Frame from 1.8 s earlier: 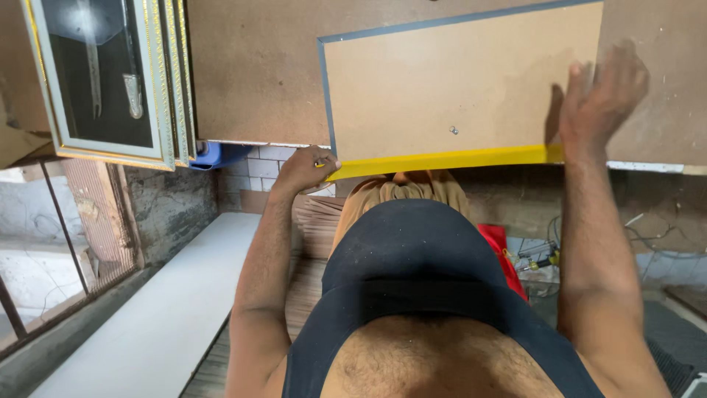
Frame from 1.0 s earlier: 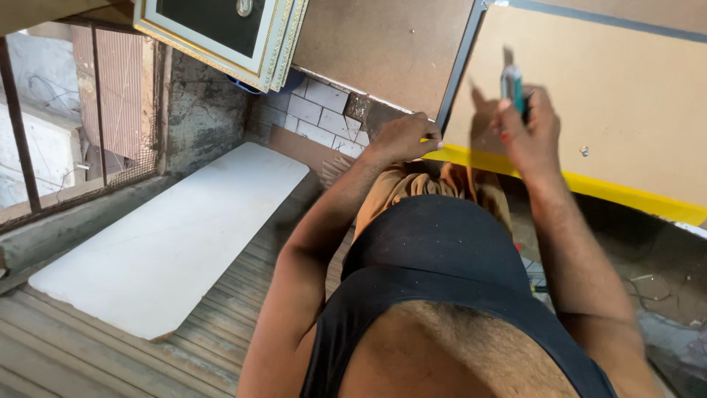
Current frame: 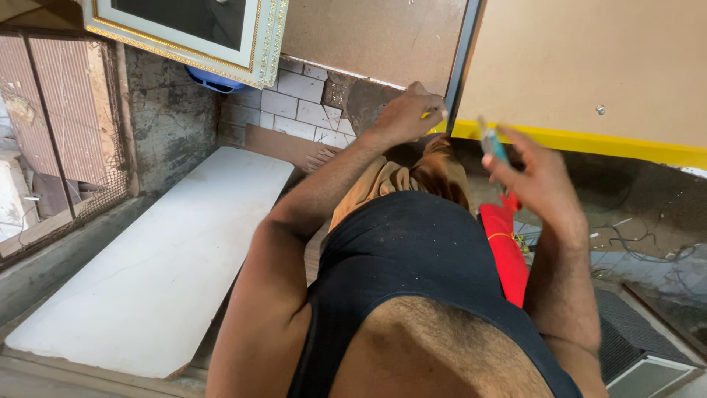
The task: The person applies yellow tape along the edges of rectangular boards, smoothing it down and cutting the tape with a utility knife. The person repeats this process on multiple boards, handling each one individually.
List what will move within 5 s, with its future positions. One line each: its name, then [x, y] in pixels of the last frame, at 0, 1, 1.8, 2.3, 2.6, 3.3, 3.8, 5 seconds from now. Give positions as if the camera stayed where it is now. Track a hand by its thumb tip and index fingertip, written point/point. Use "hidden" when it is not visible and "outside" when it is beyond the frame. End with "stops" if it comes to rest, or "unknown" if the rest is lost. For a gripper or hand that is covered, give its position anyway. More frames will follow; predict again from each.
yellow tape roll: [433, 119] [466, 67] [441, 76] [442, 81] [447, 82] [478, 74] [679, 199] [621, 216]
teal and red utility knife: [496, 155] [525, 26] [525, 26] [525, 26] [525, 26] [525, 26] [525, 26] hidden
grey-framed rectangular board: [602, 55] [602, 55] [602, 55] [602, 55] [598, 61] [614, 82] [658, 134] [658, 134]
left hand: [442, 115]/[440, 111] [487, 122]/[486, 88] [451, 125]/[461, 91] [462, 128]/[464, 94] [461, 123]/[466, 93] [485, 107]/[499, 72] [696, 203]/[689, 182] [643, 210]/[629, 202]
right hand: [487, 161]/[498, 125] [548, 126]/[555, 109] [530, 124]/[525, 110] [528, 131]/[540, 107] [691, 164]/outside [663, 198]/[697, 177] outside outside

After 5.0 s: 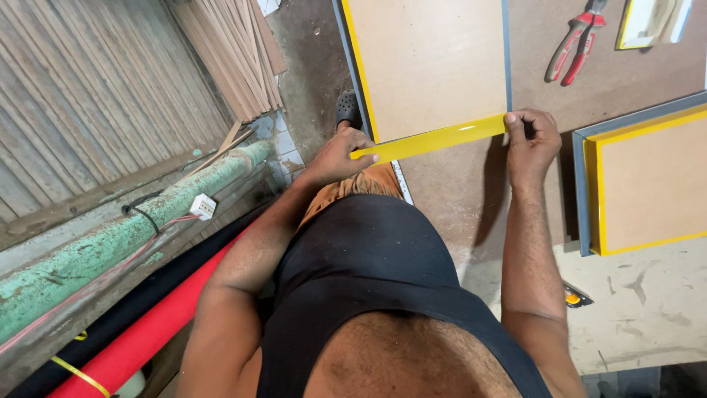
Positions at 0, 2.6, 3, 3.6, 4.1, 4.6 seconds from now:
yellow tape roll: [358, 154] [397, 147] [394, 143] [373, 128] [369, 88] [351, 98]
teal and red utility knife: hidden outside [353, 147] [371, 118] [355, 32] [355, 32]
left hand: [375, 159]/[375, 149] [402, 147]/[400, 145] [397, 139]/[398, 136] [375, 127]/[377, 125] [394, 138]/[387, 102] [364, 127]/[367, 112]
right hand: [512, 114]/[516, 115] [474, 3]/outside [404, 158]/[416, 154] [433, 135]/[448, 131] [398, 126]/[387, 109] [467, 106]/[444, 95]

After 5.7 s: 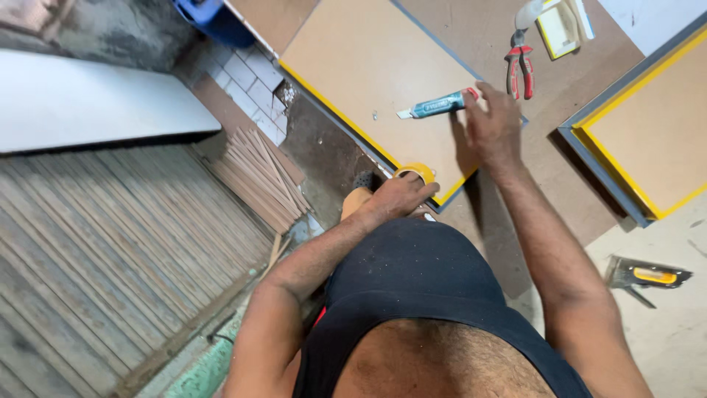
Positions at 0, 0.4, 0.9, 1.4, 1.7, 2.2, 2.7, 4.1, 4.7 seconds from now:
yellow tape roll: [414, 179] [425, 115] [437, 83] outside outside outside outside outside outside
teal and red utility knife: [440, 105] [459, 142] stops
left hand: [427, 210]/[435, 185] [433, 124]/[440, 101] [436, 101]/[457, 87] [431, 14]/[435, 0] [439, 5]/[443, 1] [440, 6]/[446, 7] [436, 8]/[441, 9] outside outside
right hand: [469, 113]/[469, 94] [441, 131]/[453, 108] [446, 105]/[451, 108] [538, 159]/[539, 163] [542, 144]/[547, 147] [543, 143]/[549, 146] [433, 68]/[484, 55] [489, 157]/[500, 162] [496, 119]/[531, 125]

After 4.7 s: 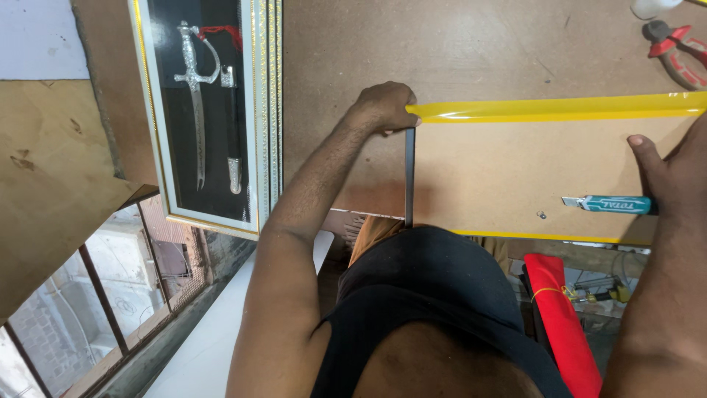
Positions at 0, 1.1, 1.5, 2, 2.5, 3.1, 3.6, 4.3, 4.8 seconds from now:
yellow tape roll: [395, 122] [419, 61] [454, 21] [413, 44] [567, 121] [419, 54] [427, 50] [409, 54] [416, 73]
teal and red utility knife: [614, 205] [614, 205] [614, 205] [614, 205] [614, 205] [614, 205] [614, 205] [614, 205] [647, 147]
left hand: [416, 125]/[405, 120] [462, 57]/[447, 58] [454, 50]/[438, 58] [456, 39]/[443, 44] [586, 126]/[571, 127] [458, 53]/[446, 54] [470, 18]/[470, 25] [447, 50]/[432, 52] [454, 72]/[433, 69]
right hand: [628, 141]/[680, 111] [475, 138]/[509, 63] [683, 125]/outside outside unknown

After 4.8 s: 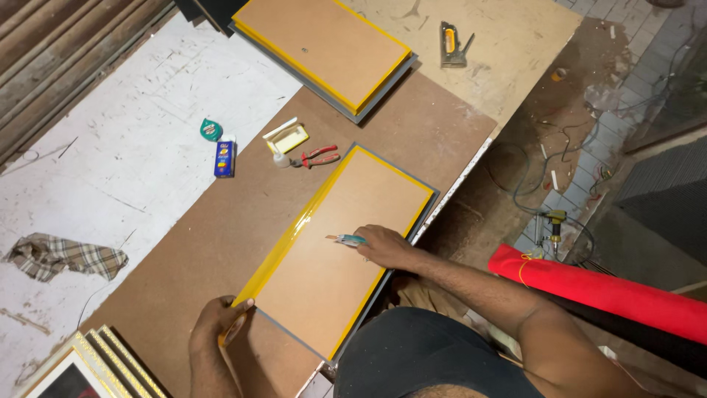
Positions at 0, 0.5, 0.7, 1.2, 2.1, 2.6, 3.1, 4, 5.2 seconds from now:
yellow tape roll: [231, 326] [259, 311] [266, 325] [278, 323] [262, 316] [269, 303] [270, 283] [292, 305] [272, 320]
teal and red utility knife: [356, 241] [285, 302] [291, 320] [309, 319] [332, 295] stops
left hand: [250, 305]/[242, 313] [271, 300]/[267, 297] [276, 311]/[272, 308] [285, 313]/[281, 311] [287, 304]/[270, 301] [294, 293]/[275, 293] [294, 276]/[275, 277] [297, 290]/[296, 292] [303, 274]/[297, 278]
right hand: [360, 250]/[356, 242] [283, 311]/[285, 295] [285, 331]/[284, 312] [292, 334]/[294, 318] [304, 279]/[294, 275] [382, 184]/[385, 182] [337, 228]/[335, 226] [447, 53]/[369, 46] [467, 74]/[551, 52]

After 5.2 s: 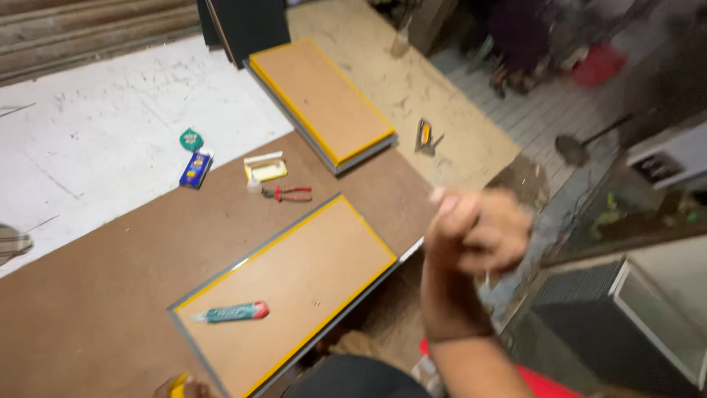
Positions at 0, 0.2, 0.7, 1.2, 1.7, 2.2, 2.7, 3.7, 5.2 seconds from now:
yellow tape roll: [177, 386] [222, 352] [218, 358] [220, 362] [238, 378] [232, 381] outside outside outside
teal and red utility knife: [233, 313] [233, 313] [233, 313] [250, 264] [258, 202] stops
left hand: [224, 327]/[216, 329] [230, 331]/[223, 333] [224, 343]/[224, 344] [228, 343]/[228, 342] [241, 360]/[245, 357] [237, 366]/[228, 362] outside outside [279, 396]/[282, 396]
right hand: [429, 188]/[516, 183] [355, 178]/[490, 60] [276, 330]/[234, 288] [276, 278]/[267, 273] [250, 299]/[237, 287] [231, 337]/[223, 334] [230, 390]/[226, 384] [205, 317]/[207, 310] [245, 291]/[216, 276]

